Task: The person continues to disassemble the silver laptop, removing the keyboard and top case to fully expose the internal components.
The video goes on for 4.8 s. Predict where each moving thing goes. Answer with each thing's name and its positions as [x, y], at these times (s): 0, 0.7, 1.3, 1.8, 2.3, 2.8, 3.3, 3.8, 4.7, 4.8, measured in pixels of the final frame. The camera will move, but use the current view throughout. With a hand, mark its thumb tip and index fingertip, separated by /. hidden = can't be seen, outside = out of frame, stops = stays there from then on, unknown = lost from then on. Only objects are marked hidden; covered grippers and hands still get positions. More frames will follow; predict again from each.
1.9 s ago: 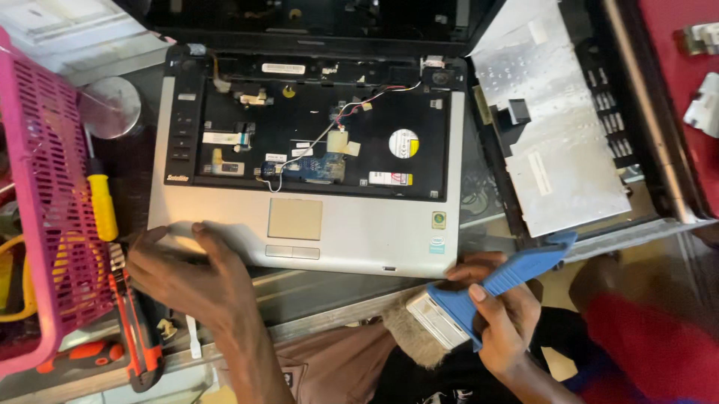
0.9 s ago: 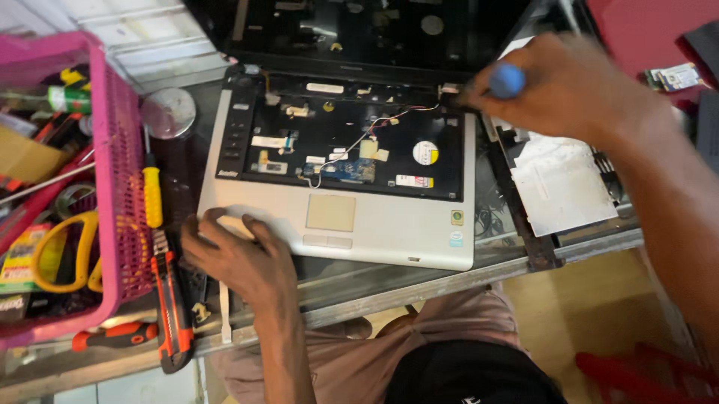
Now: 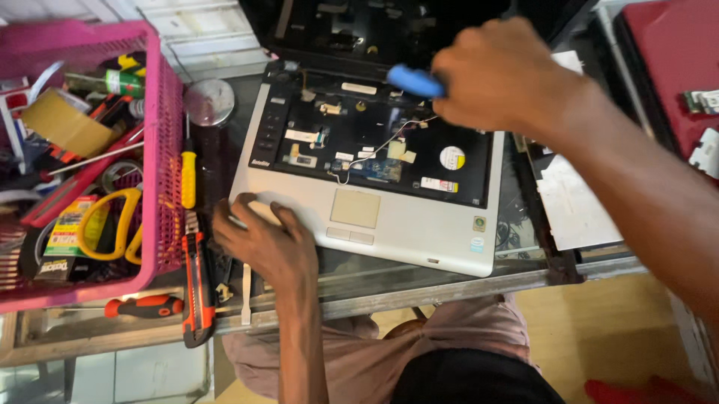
silver and black laptop: [368, 168] [371, 171] [361, 173] [369, 180] [395, 167] [382, 168] [387, 172] [397, 177] stops
blue-handled paintbrush: [413, 88] [518, 180] [497, 268] [573, 294] [520, 269] [488, 273] [510, 272] [523, 274] [519, 281] [519, 280]
left hand: [273, 220]/[251, 206] [271, 220]/[252, 206] [266, 224]/[247, 212] [308, 244]/[307, 232] [291, 285]/[276, 254] [258, 237]/[235, 212] [243, 238]/[239, 227] [248, 247]/[249, 236] [262, 266]/[256, 240] [265, 275]/[259, 249]
right hand: [442, 103]/[454, 109] [485, 194]/[472, 206] [464, 300]/[456, 302] [531, 285]/[529, 285] [493, 280]/[508, 253] [462, 286]/[491, 246] [479, 280]/[491, 251] [497, 273]/[510, 256] [508, 279]/[541, 240] [507, 279]/[539, 239]

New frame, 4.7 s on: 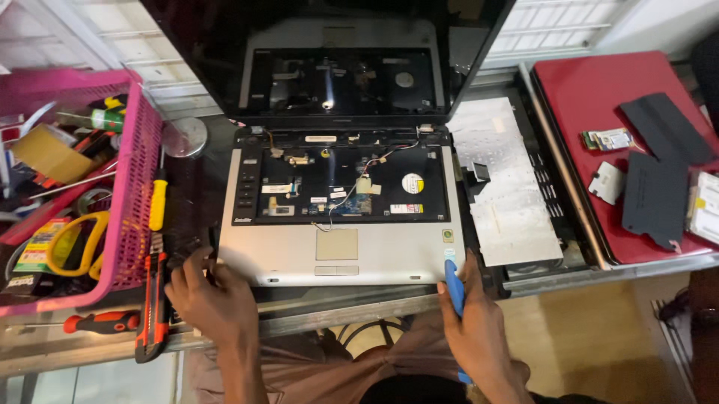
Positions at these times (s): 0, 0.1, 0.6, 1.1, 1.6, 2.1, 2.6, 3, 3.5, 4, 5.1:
blue-handled paintbrush: [455, 297] [455, 297] [469, 290] [468, 290] [471, 295] [460, 296] [460, 310] [474, 342] [289, 317] [178, 275] [195, 277]
left hand: [215, 281]/[210, 257] [216, 289]/[212, 265] [210, 305]/[202, 282] [213, 305]/[212, 281] [222, 308]/[211, 284] [242, 315]/[227, 303] [269, 322]/[226, 300] [428, 359]/[426, 343] [276, 347]/[264, 337] [167, 293]/[141, 296] [387, 203]/[362, 182]
right hand: [443, 296]/[475, 260] [443, 295]/[473, 259] [450, 292]/[471, 253] [450, 292]/[470, 253] [450, 290]/[473, 267] [446, 297]/[487, 258] [439, 303]/[466, 260] [454, 338]/[429, 312] [418, 290]/[419, 282] [414, 285]/[408, 282] [416, 288]/[409, 282]

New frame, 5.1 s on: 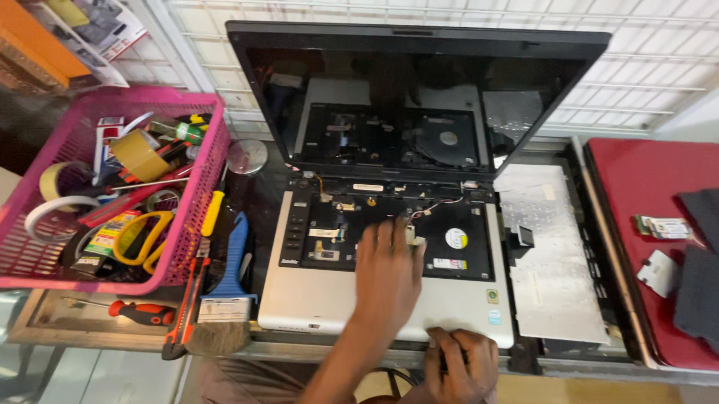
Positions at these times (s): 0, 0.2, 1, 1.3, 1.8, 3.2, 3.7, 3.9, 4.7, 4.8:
left hand: [423, 251]/[402, 226] [415, 242]/[416, 221] [440, 210]/[437, 208] [447, 219]/[442, 220] [446, 183]/[439, 181] [360, 321]/[348, 281] [354, 362]/[348, 344] [355, 362]/[348, 337] [339, 371]/[341, 344] [336, 372]/[340, 343]
right hand: [439, 342]/[433, 334] [439, 342]/[436, 334] [440, 349]/[428, 336] [442, 350]/[429, 337] [443, 345]/[431, 337] [403, 345]/[398, 295] [401, 346]/[399, 284] [403, 346]/[398, 284] [357, 344]/[354, 286] [355, 340]/[353, 284]

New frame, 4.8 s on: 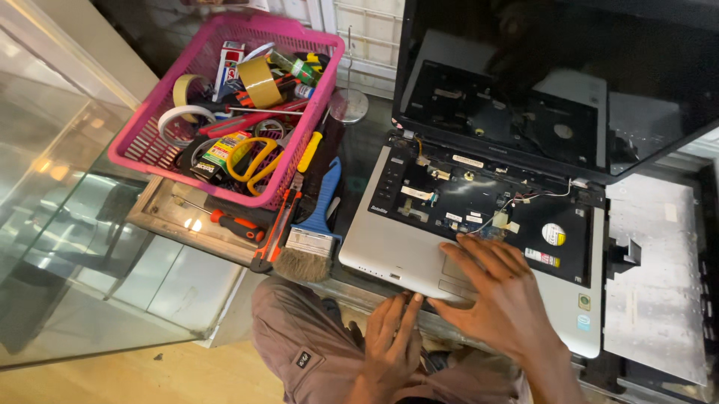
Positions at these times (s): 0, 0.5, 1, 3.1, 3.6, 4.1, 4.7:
silver and black laptop: [483, 227] [483, 227] [483, 227] [479, 216] [479, 212] [482, 210] [486, 211]
right hand: [433, 305]/[445, 251] [432, 304]/[449, 250] [430, 305]/[445, 254] [329, 236]/[347, 226] [345, 215]/[359, 226] [353, 214]/[368, 225] [353, 213]/[369, 225]

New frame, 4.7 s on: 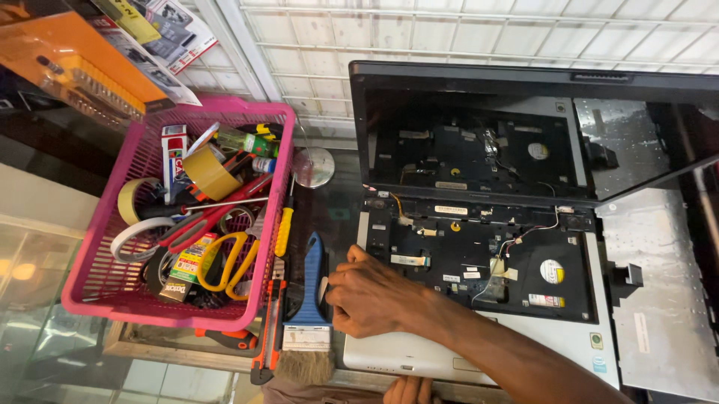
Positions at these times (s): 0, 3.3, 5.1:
silver and black laptop: [477, 275] [498, 304] [482, 308]
left hand: [427, 393]/[431, 375] outside/[427, 392] unknown
right hand: [342, 312]/[361, 320] [606, 373]/[571, 330] outside/[492, 363]

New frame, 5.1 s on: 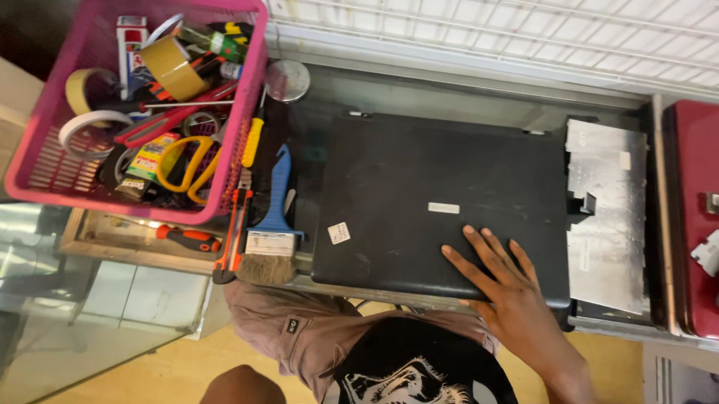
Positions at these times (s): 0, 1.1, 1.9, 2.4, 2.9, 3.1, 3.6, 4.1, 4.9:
silver and black laptop: [444, 210] [444, 210] [453, 211] [456, 171] [482, 151] [472, 154] [459, 137] [441, 172] [447, 170]
right hand: [470, 305]/[449, 256] [442, 309]/[445, 252] [457, 295]/[436, 266] [520, 222]/[524, 136] [576, 134]/[641, 107] [576, 109]/[622, 78] [523, 69]/[548, 74] [474, 114]/[483, 101] [477, 116]/[495, 109]

